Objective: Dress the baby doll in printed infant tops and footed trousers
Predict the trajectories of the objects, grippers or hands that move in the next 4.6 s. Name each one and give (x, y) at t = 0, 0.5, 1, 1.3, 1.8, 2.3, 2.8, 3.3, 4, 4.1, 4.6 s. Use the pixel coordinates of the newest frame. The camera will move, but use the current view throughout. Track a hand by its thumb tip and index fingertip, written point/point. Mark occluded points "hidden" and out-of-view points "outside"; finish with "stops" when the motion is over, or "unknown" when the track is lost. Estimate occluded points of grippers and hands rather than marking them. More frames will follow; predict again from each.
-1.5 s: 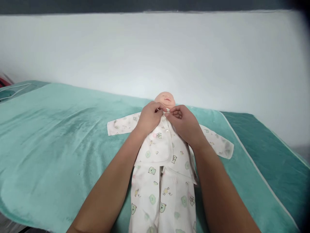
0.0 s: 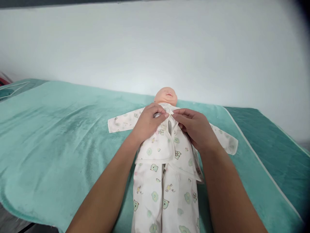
left hand: (168, 113)/(166, 117) (169, 114)/(168, 119) (169, 113)/(167, 120) (169, 113)/(168, 118) (169, 114)/(168, 119) (172, 115)/(169, 122) (167, 119)/(167, 122) (172, 133)/(168, 134) (175, 126)/(173, 127) (174, 126)/(172, 126) (173, 125)/(171, 122)
right hand: (172, 115)/(173, 116) (173, 114)/(170, 114) (172, 117)/(173, 116) (173, 116)/(174, 120) (173, 115)/(173, 116) (170, 121)/(170, 118) (175, 135)/(181, 136) (178, 135)/(187, 143) (177, 127)/(177, 132) (178, 131)/(175, 132) (172, 126)/(173, 131)

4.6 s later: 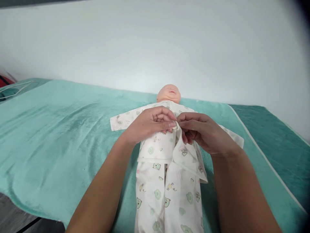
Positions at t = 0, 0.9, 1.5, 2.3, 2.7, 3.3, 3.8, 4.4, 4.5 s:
white infant top with green animal print: (172, 137) (171, 139) (170, 139) (169, 138) (169, 139) (172, 139) (171, 131) stops
left hand: (178, 122)/(175, 120) (174, 129)/(169, 125) (177, 130)/(169, 127) (171, 129)/(170, 129) (169, 130)/(169, 127) (171, 137)/(172, 134) (160, 108)/(167, 107) (164, 111)/(173, 104) (164, 111)/(173, 104)
right hand: (176, 123)/(177, 128) (175, 121)/(176, 126) (173, 137)/(177, 132) (172, 134)/(173, 132) (174, 130)/(173, 128) (175, 125)/(174, 127) (187, 107)/(184, 104) (177, 110)/(170, 105) (176, 110)/(169, 105)

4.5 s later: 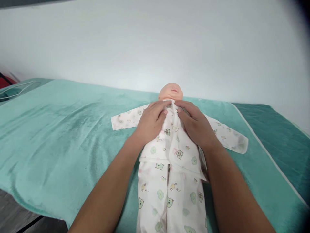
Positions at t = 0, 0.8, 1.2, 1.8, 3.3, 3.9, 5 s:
white infant top with green animal print: (172, 131) (172, 132) (169, 136) (171, 136) (173, 139) stops
white printed infant trousers: (170, 199) (170, 199) (170, 199) (170, 199) (168, 198) (163, 207) (166, 214)
left hand: (166, 110)/(175, 103) (165, 112)/(179, 110) (158, 135)/(164, 128) (138, 161)/(143, 154) outside outside outside
right hand: (179, 109)/(171, 104) (177, 113)/(168, 101) (180, 149)/(173, 130) (199, 180)/(198, 164) outside outside outside

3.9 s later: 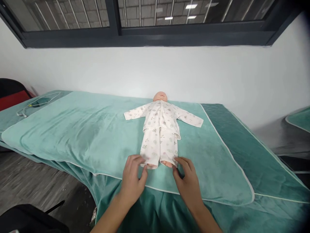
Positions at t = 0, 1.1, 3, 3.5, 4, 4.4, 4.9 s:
left hand: (144, 165)/(146, 161) (154, 167)/(159, 168) (144, 131)/(143, 132) (137, 132)/(138, 127) (130, 120)/(128, 114) (127, 116)/(127, 114) (124, 115)/(125, 110)
right hand: (175, 166)/(174, 159) (179, 164)/(179, 170) unknown

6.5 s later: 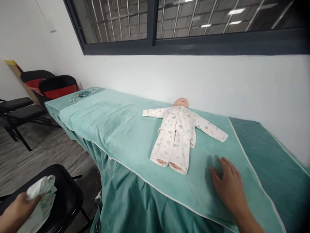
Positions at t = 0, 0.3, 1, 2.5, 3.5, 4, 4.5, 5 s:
bundle of white baby clothes with teal print: hidden (92, 148) (246, 150) (235, 155) stops
right hand: (212, 167)/(216, 158) (172, 173)/(183, 146) (233, 155)/(252, 141) (186, 110)/(184, 108) (186, 110)/(185, 107) (189, 111)/(184, 111) stops

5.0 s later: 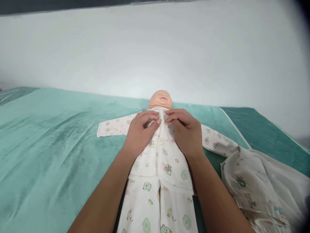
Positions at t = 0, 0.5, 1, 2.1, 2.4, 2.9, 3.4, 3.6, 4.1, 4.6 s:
left hand: (159, 120)/(161, 123) (156, 122)/(165, 120) (154, 123)/(168, 123) (164, 144)/(160, 142) (164, 144)/(158, 143) (160, 140)/(161, 143) (159, 141)/(161, 144) (159, 141)/(160, 144) (159, 142)/(161, 145) (166, 141)/(165, 145)
right hand: (176, 120)/(167, 123) (173, 120)/(165, 123) (172, 119)/(165, 120) (171, 131)/(163, 129) (166, 135)/(161, 129) (163, 145)/(158, 129) (166, 143)/(161, 130) (165, 143)/(161, 131) (163, 143)/(160, 129) (165, 133)/(167, 138)

